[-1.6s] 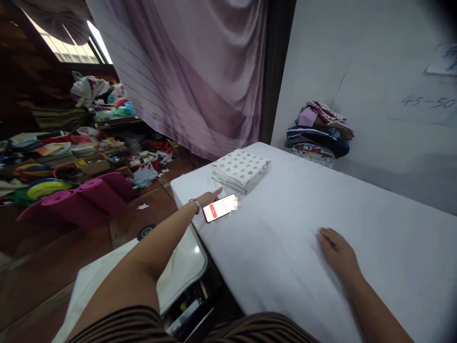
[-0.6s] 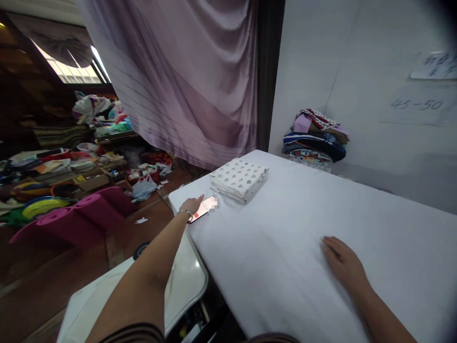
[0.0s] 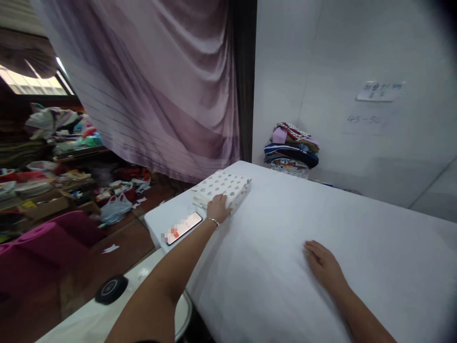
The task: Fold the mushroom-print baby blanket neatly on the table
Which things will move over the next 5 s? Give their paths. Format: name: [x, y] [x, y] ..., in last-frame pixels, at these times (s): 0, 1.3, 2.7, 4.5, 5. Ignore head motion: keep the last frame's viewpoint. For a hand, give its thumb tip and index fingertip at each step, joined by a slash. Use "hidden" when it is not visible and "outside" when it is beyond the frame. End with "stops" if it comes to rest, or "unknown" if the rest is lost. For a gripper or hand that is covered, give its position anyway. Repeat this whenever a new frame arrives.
mushroom-print baby blanket: [224, 188] [339, 283] [335, 266] hidden hidden
left hand: [232, 208]/[229, 198] outside [326, 304]/[342, 314] unknown
right hand: [307, 252]/[302, 247] [346, 305]/[337, 253] [379, 247]/[368, 243] unknown

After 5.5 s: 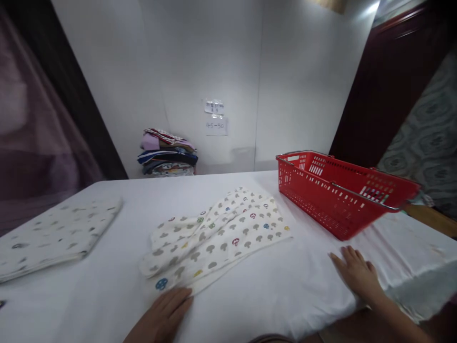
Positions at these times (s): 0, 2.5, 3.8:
mushroom-print baby blanket: [218, 236] [196, 241] [173, 83]
left hand: [171, 320]/[196, 304] [77, 306]/[97, 278] unknown
right hand: [338, 265]/[334, 256] [264, 250]/[255, 243] [328, 46]/[326, 30]

